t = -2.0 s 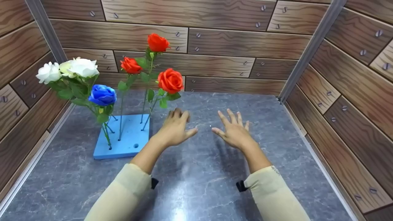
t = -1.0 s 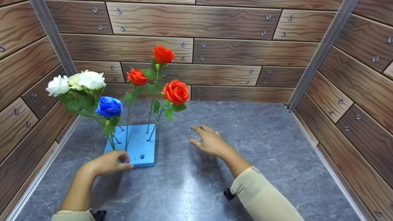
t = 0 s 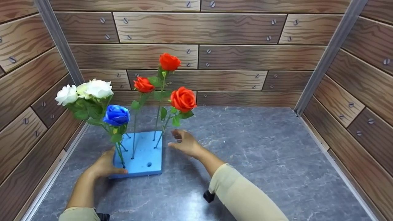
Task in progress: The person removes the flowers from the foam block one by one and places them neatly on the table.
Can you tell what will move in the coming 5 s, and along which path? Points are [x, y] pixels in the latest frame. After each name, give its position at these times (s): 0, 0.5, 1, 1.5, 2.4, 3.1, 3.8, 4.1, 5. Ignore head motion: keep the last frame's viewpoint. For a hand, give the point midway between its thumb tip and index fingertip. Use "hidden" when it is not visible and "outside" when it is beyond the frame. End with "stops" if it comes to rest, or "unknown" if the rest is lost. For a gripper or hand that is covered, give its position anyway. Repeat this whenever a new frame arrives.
large red rose: [173, 113] [173, 113] [172, 117] [176, 108] [190, 101] [187, 108] [182, 122] [181, 129] [179, 139]
right hand: [177, 140] [167, 141] [165, 142] [167, 136] [181, 136] [186, 145] [187, 156] [186, 159] [187, 163]

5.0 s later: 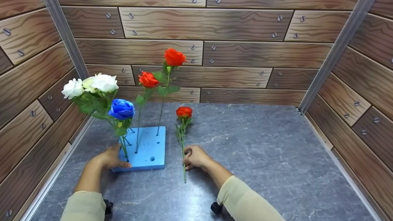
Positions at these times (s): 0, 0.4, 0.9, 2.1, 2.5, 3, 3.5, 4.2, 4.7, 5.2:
long-stemmed red rose: [166, 90] [166, 90] [166, 90] [166, 90] [166, 90] [167, 90] [166, 89] [175, 81] [183, 85] [181, 92]
right hand: [189, 159] [189, 159] [188, 158] [173, 128] [168, 126] [163, 130] [163, 130] [167, 125] [176, 126] [183, 135]

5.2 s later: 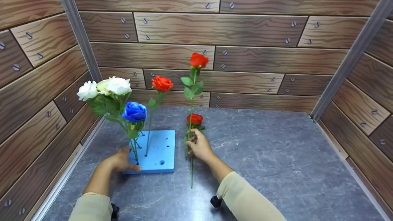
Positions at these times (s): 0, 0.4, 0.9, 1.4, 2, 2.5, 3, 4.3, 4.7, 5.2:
long-stemmed red rose: [193, 96] [193, 105] [198, 114] [205, 123] [212, 132] [213, 142] [211, 144] stops
right hand: [192, 140] [196, 148] [202, 154] [209, 159] [218, 164] [221, 169] [219, 171] [213, 164] [199, 153] [180, 141]

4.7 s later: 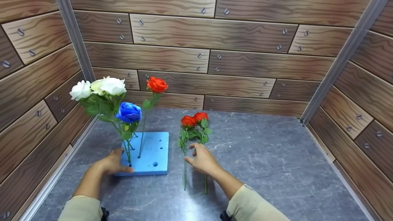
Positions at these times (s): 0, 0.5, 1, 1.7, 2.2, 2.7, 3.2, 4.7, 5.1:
red rose with few leaves: [147, 110] [147, 110] [147, 110] [147, 110] [146, 111] [158, 118] [162, 117] [176, 109] [185, 112]
right hand: [192, 155] [174, 143] [163, 138] [151, 143] [147, 148] [147, 151] [149, 148] [169, 141] [178, 143]

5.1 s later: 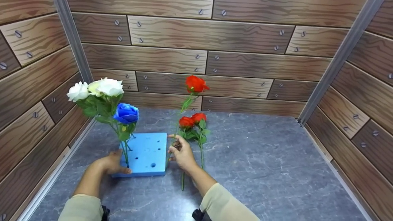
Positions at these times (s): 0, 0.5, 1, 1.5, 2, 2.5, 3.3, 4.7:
red rose with few leaves: [182, 112] [197, 116] [204, 120] [210, 124] [225, 132] [229, 140] [219, 147] [215, 146]
right hand: [176, 143] [192, 145] [203, 150] [211, 155] [227, 161] [232, 168] [228, 169] [219, 163]

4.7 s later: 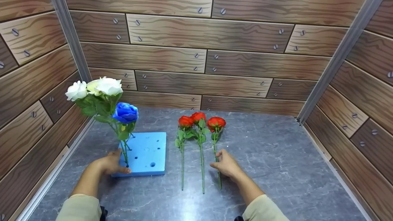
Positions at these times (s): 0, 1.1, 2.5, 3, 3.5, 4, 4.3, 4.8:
blue rose: [124, 133] [124, 133] [124, 133] [128, 140] [138, 144] [143, 139] [143, 138] [152, 126]
right hand: [218, 162] [155, 153] [134, 159] [133, 163] [135, 164] [137, 162] [137, 160] [145, 151]

